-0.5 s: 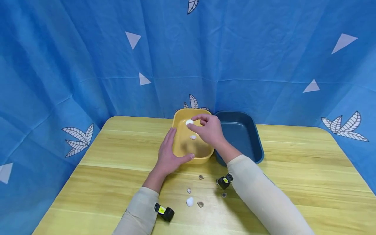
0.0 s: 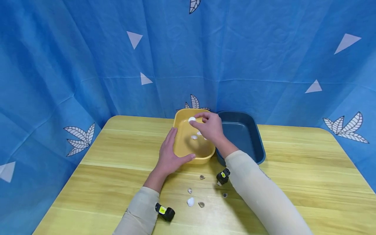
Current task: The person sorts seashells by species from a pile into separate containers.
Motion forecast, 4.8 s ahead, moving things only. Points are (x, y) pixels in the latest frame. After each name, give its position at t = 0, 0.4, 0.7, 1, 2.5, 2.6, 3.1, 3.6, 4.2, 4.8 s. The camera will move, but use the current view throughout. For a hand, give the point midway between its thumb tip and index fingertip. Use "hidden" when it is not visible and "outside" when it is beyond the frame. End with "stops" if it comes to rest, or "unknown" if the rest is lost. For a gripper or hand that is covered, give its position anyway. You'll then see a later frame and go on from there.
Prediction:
white clam shell: (192, 119) (192, 118) (191, 121) (191, 122) (186, 135) stops
right hand: (193, 120) (193, 119) (193, 121) (192, 122) (193, 121) (192, 122) (189, 128) (191, 142) (193, 162) (194, 179)

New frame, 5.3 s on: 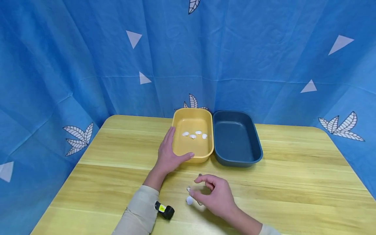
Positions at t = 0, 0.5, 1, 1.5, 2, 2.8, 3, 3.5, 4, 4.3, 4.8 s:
white clam shell: (190, 200) (190, 200) (190, 200) (190, 199) (192, 197) (200, 158) (199, 148) (194, 133) (191, 126) stops
right hand: (193, 187) (192, 196) (190, 200) (191, 200) (192, 198) (202, 159) (201, 150) (196, 134) (192, 127) stops

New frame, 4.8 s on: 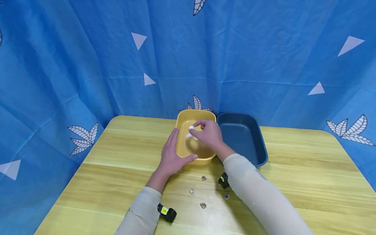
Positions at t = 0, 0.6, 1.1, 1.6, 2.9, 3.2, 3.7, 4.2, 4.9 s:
white clam shell: (192, 128) (190, 129) (185, 139) stops
right hand: (193, 129) (192, 130) (193, 128) (198, 130) (207, 171) (206, 176) (205, 179) stops

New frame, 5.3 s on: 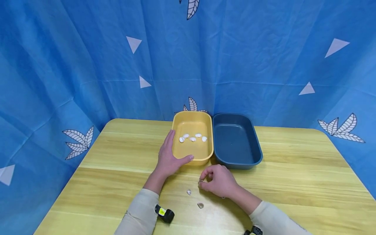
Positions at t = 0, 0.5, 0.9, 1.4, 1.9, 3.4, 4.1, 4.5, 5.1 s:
small brown shell: (200, 182) (205, 168) (211, 153) (219, 136) (220, 128) (220, 140) stops
right hand: (202, 182) (206, 169) (211, 154) (220, 138) (222, 129) (224, 131) (224, 139) (222, 151) (221, 171)

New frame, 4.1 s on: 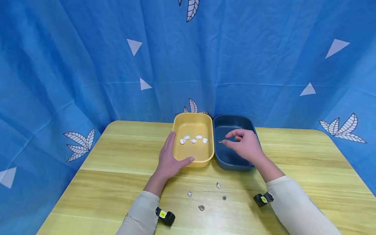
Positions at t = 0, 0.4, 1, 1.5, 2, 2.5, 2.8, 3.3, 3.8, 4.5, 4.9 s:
small beige and brown shell: (219, 185) (219, 185) (219, 185) (219, 185) (219, 185) (218, 186) (219, 186) (219, 187) (220, 182) (227, 156) (228, 145)
right hand: (225, 140) (223, 153) (222, 173) (220, 182) (220, 185) (220, 186) (220, 186) (220, 188) (221, 183) (228, 158) (228, 146)

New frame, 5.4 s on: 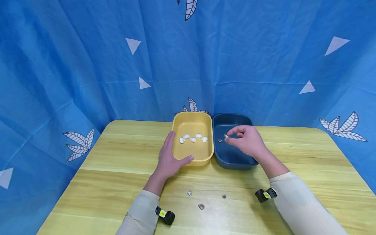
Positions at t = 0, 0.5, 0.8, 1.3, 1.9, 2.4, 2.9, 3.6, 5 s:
small beige and brown shell: (226, 136) (223, 135) (221, 136) (221, 138) (219, 149) stops
right hand: (226, 138) (224, 136) (222, 137) (222, 139) (223, 138) (224, 140) (225, 152) (225, 177) (225, 197)

